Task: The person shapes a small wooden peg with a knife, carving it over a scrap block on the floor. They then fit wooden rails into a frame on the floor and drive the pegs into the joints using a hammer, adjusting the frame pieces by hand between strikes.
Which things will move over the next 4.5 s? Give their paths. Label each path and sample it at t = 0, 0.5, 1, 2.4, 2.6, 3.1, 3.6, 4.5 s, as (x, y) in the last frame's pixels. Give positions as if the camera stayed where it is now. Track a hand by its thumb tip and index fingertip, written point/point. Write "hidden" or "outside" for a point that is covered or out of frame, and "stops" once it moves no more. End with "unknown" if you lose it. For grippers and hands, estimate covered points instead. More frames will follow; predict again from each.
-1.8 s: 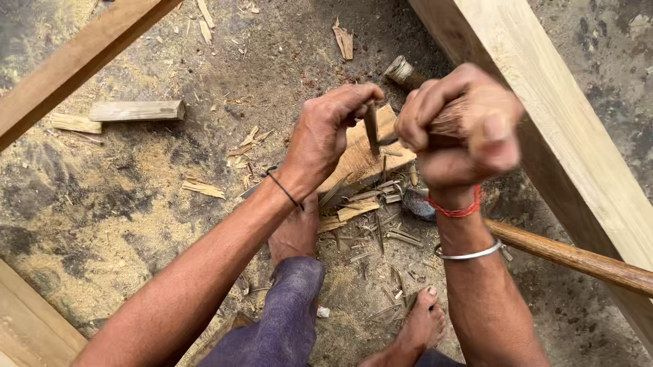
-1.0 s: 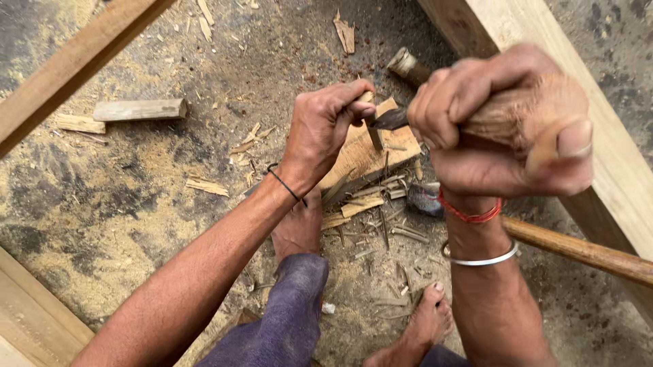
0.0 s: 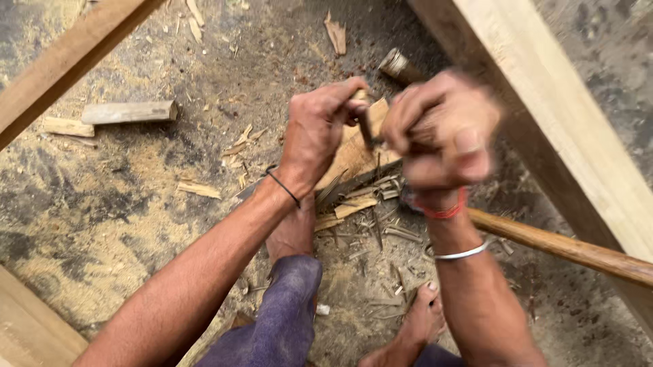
wooden-handled knife: (418, 133) (431, 122) (483, 122) (447, 130) (447, 124) (480, 130) (415, 131) (407, 139)
left hand: (355, 98)/(367, 84) (356, 93)/(362, 79) (352, 107)/(365, 92) (345, 113)/(365, 103) (338, 114)/(356, 101) (345, 108)/(366, 98) (337, 105)/(358, 93) (345, 109)/(366, 87)
right hand: (466, 144)/(414, 124) (526, 145)/(436, 115) (590, 172)/(478, 134) (527, 142)/(441, 121) (543, 128)/(445, 117) (564, 145)/(457, 117) (517, 137)/(432, 104) (486, 148)/(417, 116)

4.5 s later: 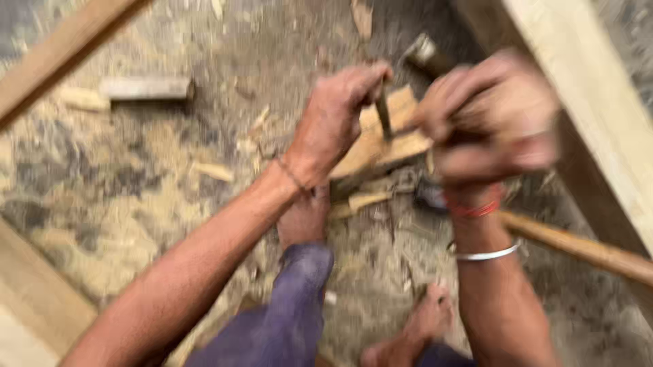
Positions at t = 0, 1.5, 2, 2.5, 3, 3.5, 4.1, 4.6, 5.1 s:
wooden-handled knife: (454, 120) (581, 82) (508, 100) (462, 127) (541, 116) (547, 104) (593, 104) (477, 111) (475, 98)
small wooden peg: (383, 112) (372, 109) (377, 112) (375, 109) (372, 111) (374, 112) (368, 114) stops
left hand: (365, 85)/(394, 55) (355, 75)/(380, 65) (362, 85)/(385, 72) (357, 72)/(377, 55) (363, 69)/(380, 63) (355, 99)/(394, 79) (350, 87)/(377, 82) (351, 86)/(373, 76) (352, 86)/(374, 66)
right hand: (593, 135)/(468, 91) outside/(517, 63) (572, 124)/(450, 102) (545, 138)/(446, 111) outside/(526, 84) outside/(546, 108) outside/(572, 84) (637, 166)/(463, 87) (623, 114)/(463, 90)

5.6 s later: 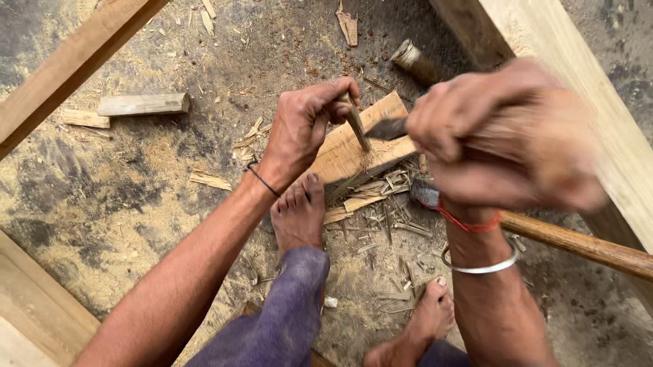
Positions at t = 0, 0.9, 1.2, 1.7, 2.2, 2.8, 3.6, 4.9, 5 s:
wooden-handled knife: (464, 133) (414, 122) (453, 121) (409, 126) (408, 110) (413, 106) (391, 127) (433, 121) (443, 123)
small wooden peg: (355, 123) (352, 119) (349, 126) (344, 115) (349, 109) (353, 109) (351, 110) (344, 107) (344, 109)
left hand: (346, 95)/(361, 93) (334, 105)/(356, 96) (331, 107)/(352, 98) (333, 79)/(341, 76) (345, 74)/(348, 75) (349, 75)/(350, 79) (339, 73)/(347, 68) (335, 84)/(346, 77) (333, 86)/(346, 81)
right hand: (548, 181)/(454, 127) (461, 121)/(403, 108) (549, 125)/(445, 112) (440, 117)/(401, 127) (445, 106)/(401, 112) (471, 101)/(413, 106) (467, 124)/(396, 104) (502, 153)/(419, 114) (469, 132)/(405, 110)

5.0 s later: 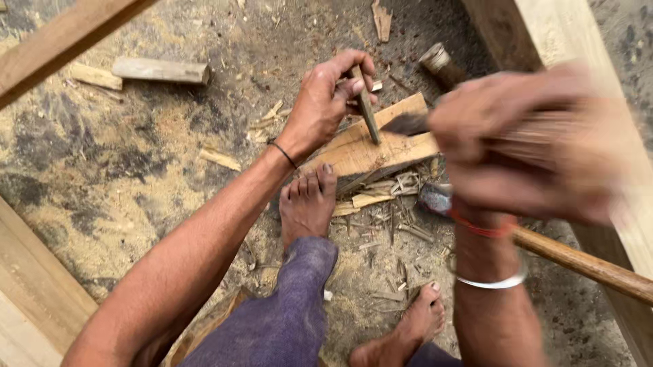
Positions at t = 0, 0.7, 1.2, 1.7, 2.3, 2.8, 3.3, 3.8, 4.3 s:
wooden-handled knife: (485, 131) (437, 124) (427, 132) (448, 109) (457, 122) (461, 125) (454, 122) (432, 144) (453, 119)
left hand: (358, 81)/(372, 77) (375, 72)/(373, 73) (367, 77)/(368, 79) (370, 79)/(378, 70) (374, 74)/(385, 67) (369, 81)/(384, 68) (366, 83)/(374, 76) (367, 73)/(372, 67) (357, 87)/(370, 77)
right hand: (515, 143)/(443, 113) (503, 129)/(439, 115) (482, 137)/(421, 117) (518, 99)/(442, 105) (549, 135)/(463, 106) (537, 141)/(462, 114) (515, 129)/(443, 126) (462, 163)/(416, 129) (526, 127)/(452, 121)

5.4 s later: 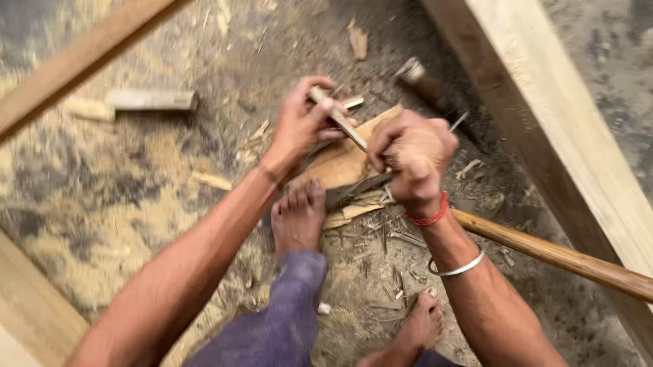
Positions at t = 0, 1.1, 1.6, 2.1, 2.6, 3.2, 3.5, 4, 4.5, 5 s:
wooden-handled knife: (403, 158) (397, 6) (513, 13) (513, 13) (513, 13) hidden hidden hidden hidden hidden
small wooden peg: (340, 120) (324, 143) (532, 149) hidden hidden hidden hidden outside outside outside
adze-style hammer with wooden handle: (525, 243) (525, 243) (649, 290) hidden hidden outside outside hidden outside hidden
left hand: (331, 99)/(336, 84) (334, 103)/(338, 109) (542, 105)/(556, 101) unknown
right hand: (429, 174)/(395, 156) (325, 33)/(343, 42) (451, 214)/(458, 212) outside unknown

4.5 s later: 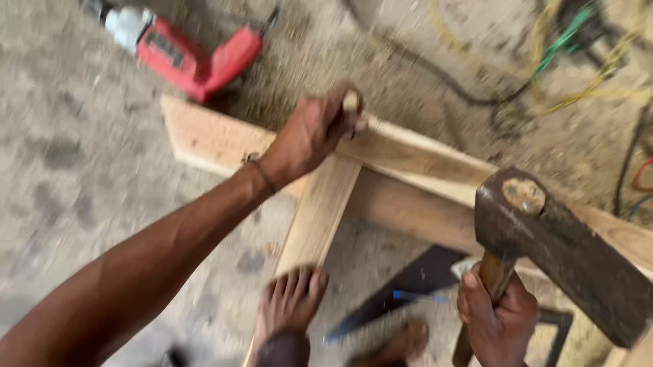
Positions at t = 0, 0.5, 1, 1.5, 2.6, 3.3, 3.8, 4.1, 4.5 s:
small wooden peg: (351, 108) (368, 126) (369, 123) (367, 127) (360, 138) stops
adze-style hammer with wooden handle: (498, 265) (462, 213) (415, 186) (435, 177) (501, 183) (523, 204) (489, 166) (386, 183) (378, 186)
left hand: (358, 115)/(351, 109) (375, 140)/(354, 129) (378, 139)/(354, 135) (377, 140)/(350, 135) (341, 92)/(362, 110) (351, 89)/(370, 117) (353, 89)/(371, 115) (357, 86)/(372, 113) (352, 104)/(362, 123)
right hand: (470, 273)/(471, 277) (459, 224)/(439, 234) (419, 190)/(410, 210) (440, 194)/(421, 208) (459, 191)/(436, 198) (544, 215)/(483, 210) (482, 187)/(470, 194) (398, 180)/(403, 195) (392, 186)/(397, 212)

